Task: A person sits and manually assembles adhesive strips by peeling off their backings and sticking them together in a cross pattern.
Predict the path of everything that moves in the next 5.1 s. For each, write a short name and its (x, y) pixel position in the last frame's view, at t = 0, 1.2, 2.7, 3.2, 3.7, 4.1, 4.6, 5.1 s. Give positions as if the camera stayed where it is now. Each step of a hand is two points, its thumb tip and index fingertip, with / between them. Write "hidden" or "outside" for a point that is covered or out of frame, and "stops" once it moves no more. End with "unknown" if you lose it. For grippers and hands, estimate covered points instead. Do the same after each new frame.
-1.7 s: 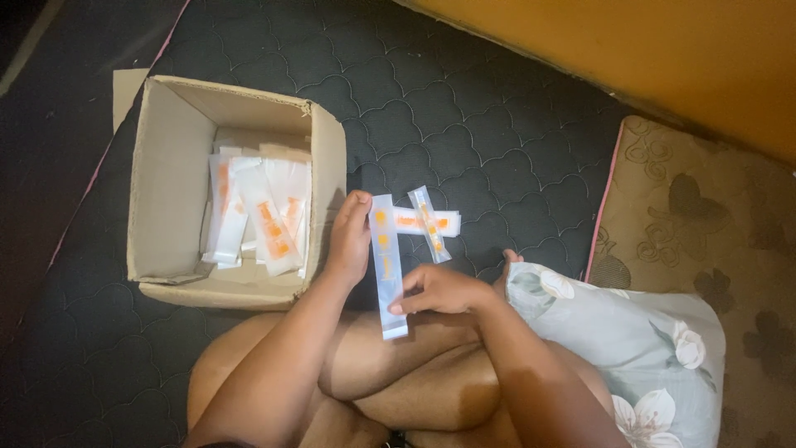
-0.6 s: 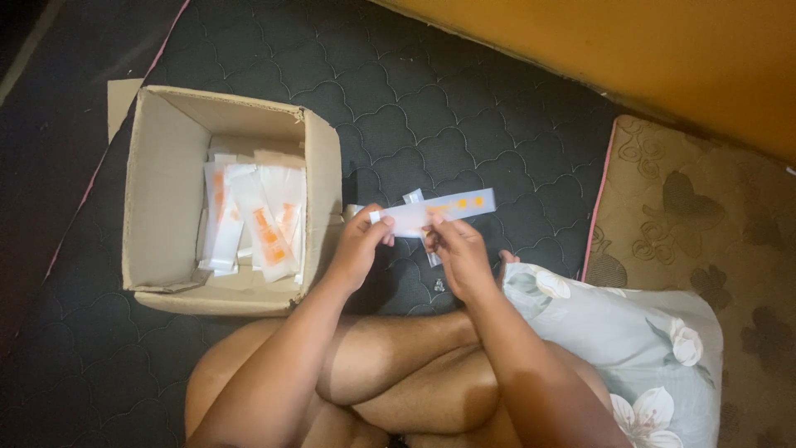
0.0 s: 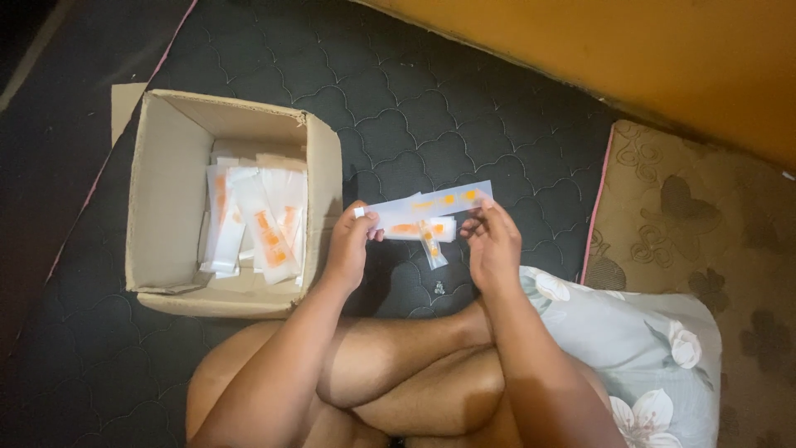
translucent plastic strip with orange print and white end: (424, 204) (428, 200) (427, 202) (412, 262) (410, 269) (389, 250) (387, 249) (395, 244)
left hand: (376, 216)/(371, 227) (378, 207)/(382, 203) (371, 206)/(379, 201) (401, 228)/(400, 219) (407, 233)/(407, 242) (371, 208)/(376, 221) (371, 205)/(373, 220) (375, 206)/(380, 223)
right hand: (486, 205)/(477, 200) (490, 205)/(481, 199) (486, 214)/(492, 198) (425, 231)/(421, 231) (420, 236)/(419, 249) (394, 304)/(395, 302) (396, 312)/(396, 309) (390, 294)/(388, 295)

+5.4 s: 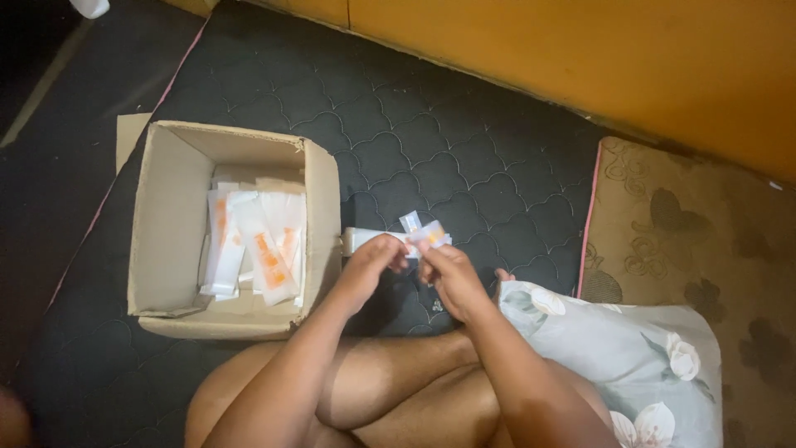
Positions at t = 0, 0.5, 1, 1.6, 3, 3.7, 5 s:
translucent plastic strip with orange print and white end: (428, 235) (423, 240) (429, 219) (423, 217) (380, 285) (416, 246) (419, 216)
left hand: (396, 239)/(407, 252) (407, 250)/(409, 259) (364, 234)/(366, 238) (357, 225)/(362, 228) (353, 227)/(354, 232) (382, 228)/(402, 249) (363, 222)/(377, 223)
right hand: (420, 243)/(423, 266) (413, 248)/(416, 268) (481, 220)/(474, 224) (472, 221)/(467, 221) (387, 336)/(384, 333) (409, 252)/(417, 270) (480, 223)/(472, 215)

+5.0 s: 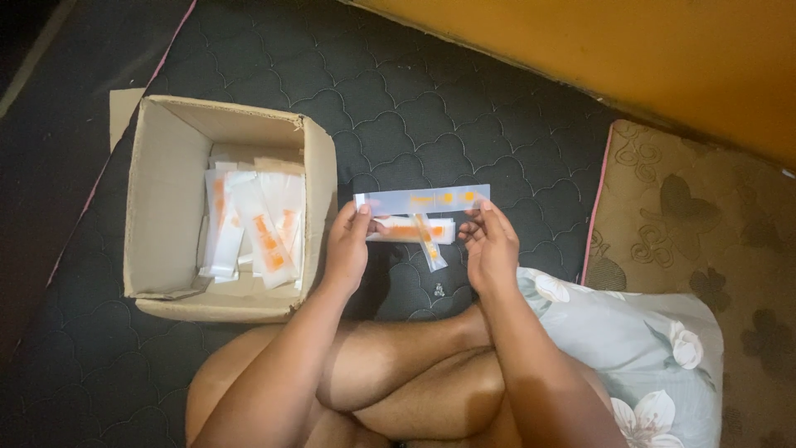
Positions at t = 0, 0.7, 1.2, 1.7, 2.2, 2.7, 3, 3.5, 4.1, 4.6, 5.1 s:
translucent plastic strip with orange print and white end: (423, 200) (434, 219) (452, 227) (415, 213) (401, 203) (385, 221) (410, 274) (399, 256) (376, 243) (379, 245) (429, 215)
left hand: (366, 206)/(380, 208) (378, 219)/(392, 212) (382, 216)/(395, 224) (371, 222)/(373, 223) (350, 207)/(356, 207) (364, 208)/(375, 205) (403, 232)/(407, 241) (391, 222)/(387, 233) (360, 205)/(360, 219) (364, 207)/(365, 220) (407, 228)/(411, 244)
right hand: (486, 208)/(478, 200) (450, 215)/(425, 223) (422, 232)/(419, 238) (443, 220)/(442, 223) (462, 213)/(460, 209) (445, 221)/(451, 207) (412, 240)/(411, 252) (404, 248)/(406, 257) (393, 308)/(391, 303) (384, 309)/(382, 303) (421, 232)/(426, 250)

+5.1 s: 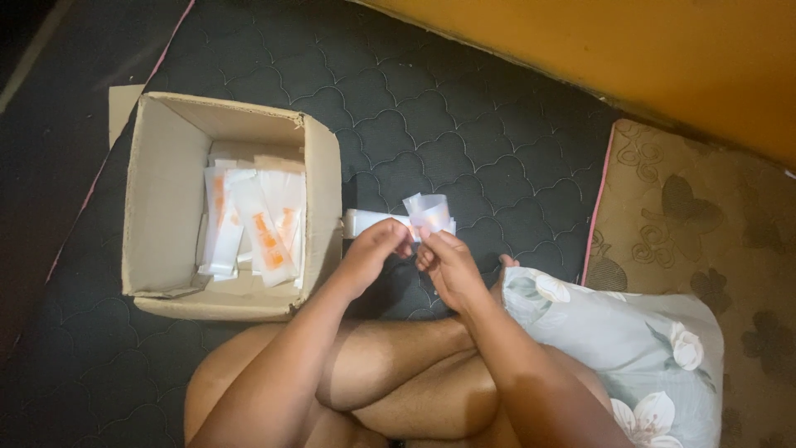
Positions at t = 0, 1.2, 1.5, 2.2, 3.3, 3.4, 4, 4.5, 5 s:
translucent plastic strip with orange print and white end: (429, 214) (425, 201) (424, 201) (404, 263) (378, 273) (378, 273) (415, 230) (431, 214) (425, 204)
left hand: (407, 226)/(411, 243) (358, 209)/(362, 213) (356, 208)/(360, 211) (385, 232)/(389, 240) (359, 209)/(359, 217) (357, 208)/(357, 216) (373, 207)/(398, 214) (396, 229)/(398, 219) (373, 220)/(377, 215)
right hand: (422, 230)/(426, 249) (471, 211)/(464, 211) (469, 212)/(464, 214) (422, 234)/(421, 228) (388, 324)/(386, 322) (390, 326)/(388, 324) (406, 245)/(410, 259) (430, 226)/(425, 233) (489, 206)/(483, 201)

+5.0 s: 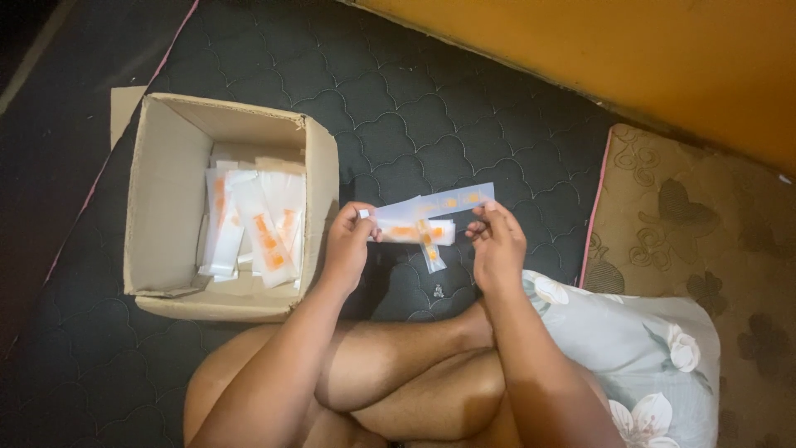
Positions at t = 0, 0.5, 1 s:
translucent plastic strip with orange print and white end: (427, 205) (426, 203) (426, 232)
left hand: (374, 221)/(379, 216) (374, 216)/(379, 209) (379, 236)/(392, 234)
right hand: (489, 207)/(483, 203) (488, 210)/(482, 205) (427, 237)/(414, 240)

